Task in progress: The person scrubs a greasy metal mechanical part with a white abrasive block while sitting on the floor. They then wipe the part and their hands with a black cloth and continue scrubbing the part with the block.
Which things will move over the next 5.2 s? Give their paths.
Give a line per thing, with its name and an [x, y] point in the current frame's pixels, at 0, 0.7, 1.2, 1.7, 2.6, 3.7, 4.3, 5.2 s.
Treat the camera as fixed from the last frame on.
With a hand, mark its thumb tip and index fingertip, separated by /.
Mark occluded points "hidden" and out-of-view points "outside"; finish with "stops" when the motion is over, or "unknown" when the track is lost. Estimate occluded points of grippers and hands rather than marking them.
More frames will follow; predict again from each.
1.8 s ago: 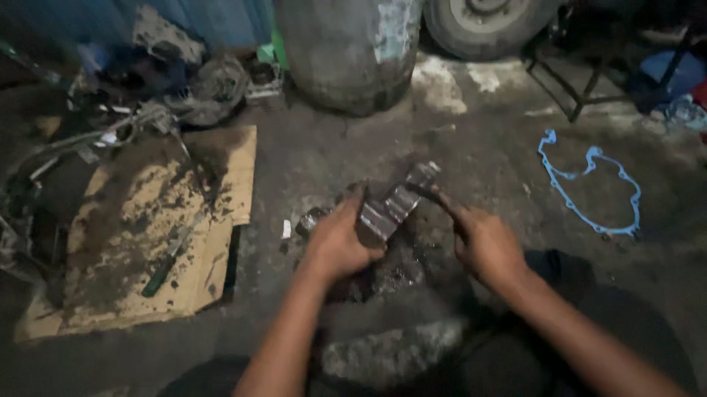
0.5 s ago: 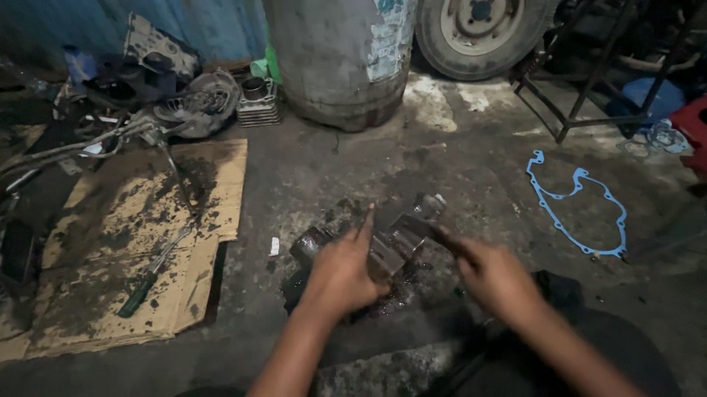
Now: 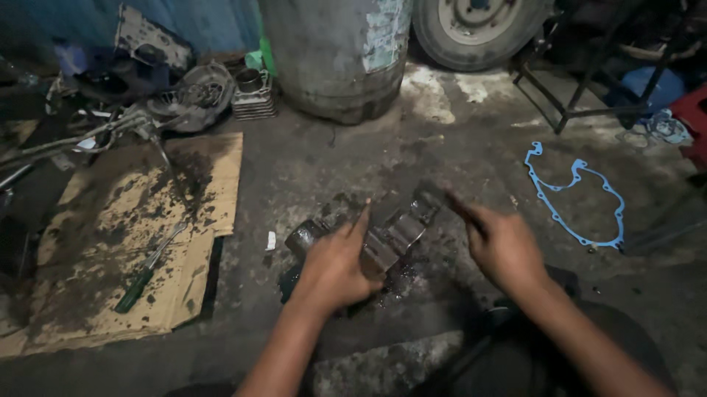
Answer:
flat scraper blade with white end: [453, 203] [455, 226] [456, 226] [411, 238] [423, 248] [434, 239] [433, 241] [442, 222]
left hand: [378, 286]/[363, 200] [374, 291]/[363, 201] [374, 288]/[369, 199] [374, 295]/[368, 205] [372, 296]/[370, 206] [384, 291]/[390, 208] [381, 296]/[386, 206] [377, 289]/[379, 203]
right hand: [473, 229]/[467, 214] [469, 237]/[463, 223] [482, 258]/[467, 217] [442, 259]/[407, 227] [455, 262]/[422, 243] [445, 246]/[428, 231] [451, 253]/[437, 239] [458, 243]/[457, 221]

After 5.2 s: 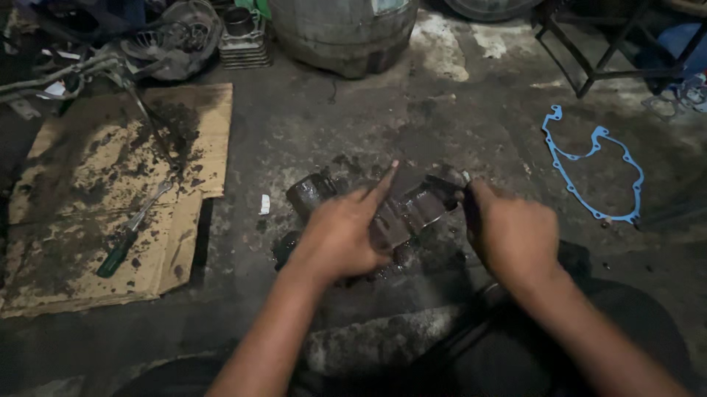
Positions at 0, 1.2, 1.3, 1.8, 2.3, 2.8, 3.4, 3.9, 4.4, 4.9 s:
flat scraper blade with white end: [457, 189] [453, 189] [429, 210] [450, 195] [467, 192] [460, 188] [487, 167] [452, 190] [485, 167] [466, 199]
left hand: [383, 259]/[389, 164] [396, 253]/[393, 156] [390, 252]/[395, 156] [390, 256]/[390, 157] [389, 254]/[388, 158] [386, 257]/[380, 160] [371, 255]/[368, 152] [359, 262]/[378, 167] [356, 265]/[379, 176] [354, 270]/[385, 182]
right hand: [474, 212]/[475, 188] [468, 205]/[474, 202] [455, 223]/[446, 207] [459, 208]/[464, 195] [463, 201]/[480, 198] [460, 196]/[477, 196] [484, 174]/[499, 176] [446, 198]/[467, 197] [479, 177]/[492, 173] [463, 203]/[475, 196]

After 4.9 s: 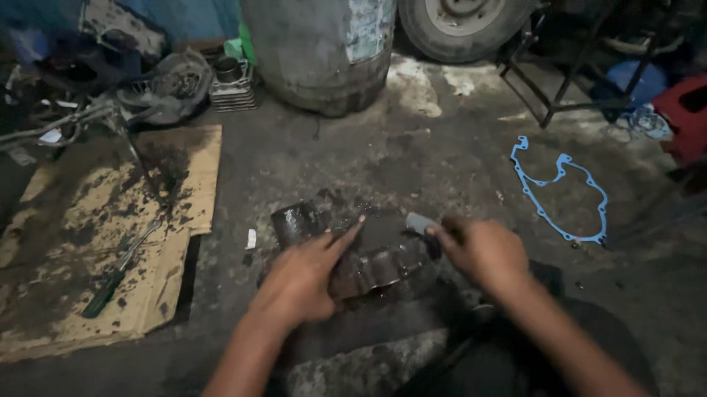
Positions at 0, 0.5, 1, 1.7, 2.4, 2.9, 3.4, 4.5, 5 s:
flat scraper blade with white end: [437, 229] [449, 222] [453, 232] [459, 221] [443, 232] [454, 225] [430, 246] [451, 218] [449, 228]
left hand: [333, 304]/[358, 218] [327, 303]/[367, 225] [343, 313]/[379, 230] [357, 303]/[373, 221] [362, 304]/[364, 207] [361, 306]/[365, 210] [360, 306]/[364, 216] [362, 302]/[358, 204] [358, 305]/[358, 207]
right hand: [435, 234]/[447, 226] [460, 238]/[461, 226] [448, 241]/[462, 225] [455, 225]/[478, 235] [442, 239]/[457, 239] [456, 233]/[465, 233] [436, 254]/[446, 247] [451, 227]/[459, 218] [455, 238]/[447, 240]

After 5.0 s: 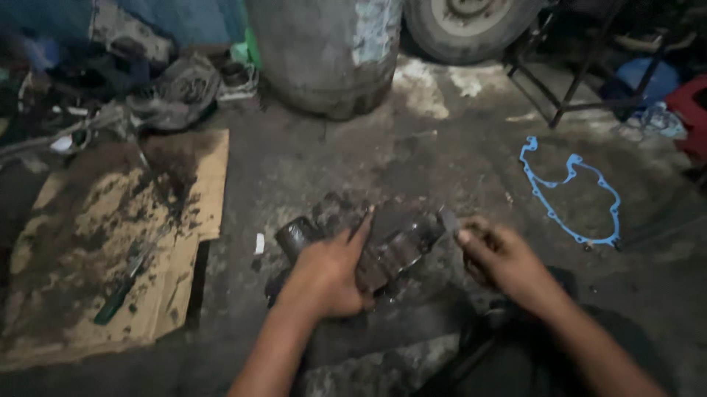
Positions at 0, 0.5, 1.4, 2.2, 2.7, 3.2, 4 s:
greasy metal engine casing: [368, 247] [370, 237] [372, 239] [373, 240] [362, 230] [368, 244] [360, 236]
flat scraper blade with white end: [458, 228] [479, 215] [490, 218] [512, 217] [501, 218] [491, 216] [422, 255]
left hand: [366, 307]/[365, 208] [372, 301]/[362, 196] [371, 298]/[363, 197] [377, 292]/[359, 199] [363, 283]/[337, 197] [366, 300]/[338, 214] [374, 278]/[344, 220]
right hand: [465, 239]/[456, 241] [475, 218]/[480, 246] [492, 221]/[485, 238] [491, 231]/[509, 225] [494, 230]/[491, 225] [486, 226]/[481, 214] [395, 271]/[381, 250]

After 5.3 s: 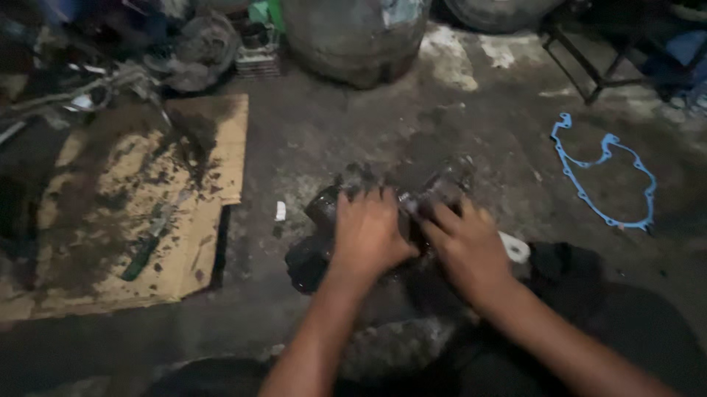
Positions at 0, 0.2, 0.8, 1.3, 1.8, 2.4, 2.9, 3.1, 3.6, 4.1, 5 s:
greasy metal engine casing: [395, 210] [397, 209] [399, 200] [406, 210] [412, 208] [413, 215] [413, 211] [399, 215] [375, 202] [377, 213] [391, 214]
flat scraper blade with white end: [466, 226] [469, 230] [440, 226] [455, 212] [483, 245] [477, 253] [502, 192] [498, 204] [450, 224] [432, 218] [437, 224]
left hand: [412, 250]/[387, 193] [416, 252]/[397, 204] [417, 241]/[383, 189] [434, 267]/[406, 211] [435, 268]/[411, 216] [427, 252]/[413, 210] [426, 262]/[411, 193] [398, 269]/[384, 193] [379, 256]/[343, 181] [390, 262]/[363, 193] [389, 270]/[376, 200]
right hand: [442, 247]/[425, 221] [442, 252]/[423, 216] [435, 249]/[423, 224] [452, 231]/[452, 208] [466, 265]/[458, 247] [464, 267]/[449, 243] [495, 203]/[503, 188] [497, 205]/[499, 194] [445, 232]/[453, 229] [428, 228]/[440, 219] [439, 231]/[443, 222]

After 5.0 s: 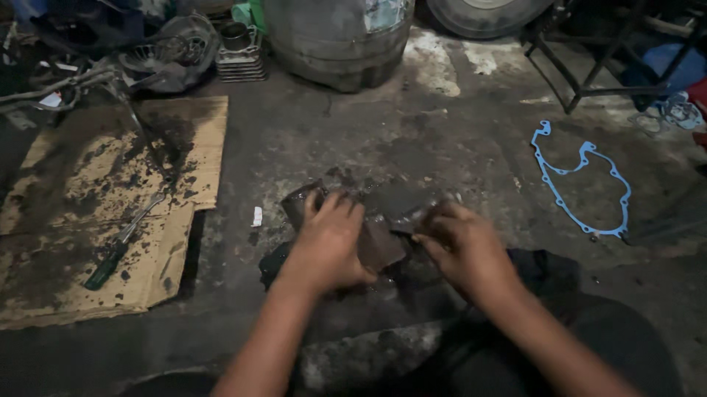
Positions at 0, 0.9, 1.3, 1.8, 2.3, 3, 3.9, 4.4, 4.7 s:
greasy metal engine casing: [373, 223] [387, 238] [391, 239] [351, 217] [355, 218] [355, 223] stops
flat scraper blade with white end: [420, 234] [433, 250] [504, 192] [459, 222] [454, 215] [471, 237] [437, 236] [436, 242] [445, 222]
left hand: [371, 280]/[359, 209] [368, 300]/[379, 222] [376, 297]/[381, 225] [330, 270]/[312, 191] [335, 269]/[324, 191] [323, 272]/[321, 193] [318, 268]/[318, 191] stops
right hand: [421, 240]/[426, 231] [437, 265]/[435, 253] [492, 199]/[506, 191] [457, 233]/[457, 226] [458, 226]/[462, 223] [460, 266]/[450, 254] [460, 261]/[431, 236] [444, 267]/[421, 234] [446, 235]/[460, 209]

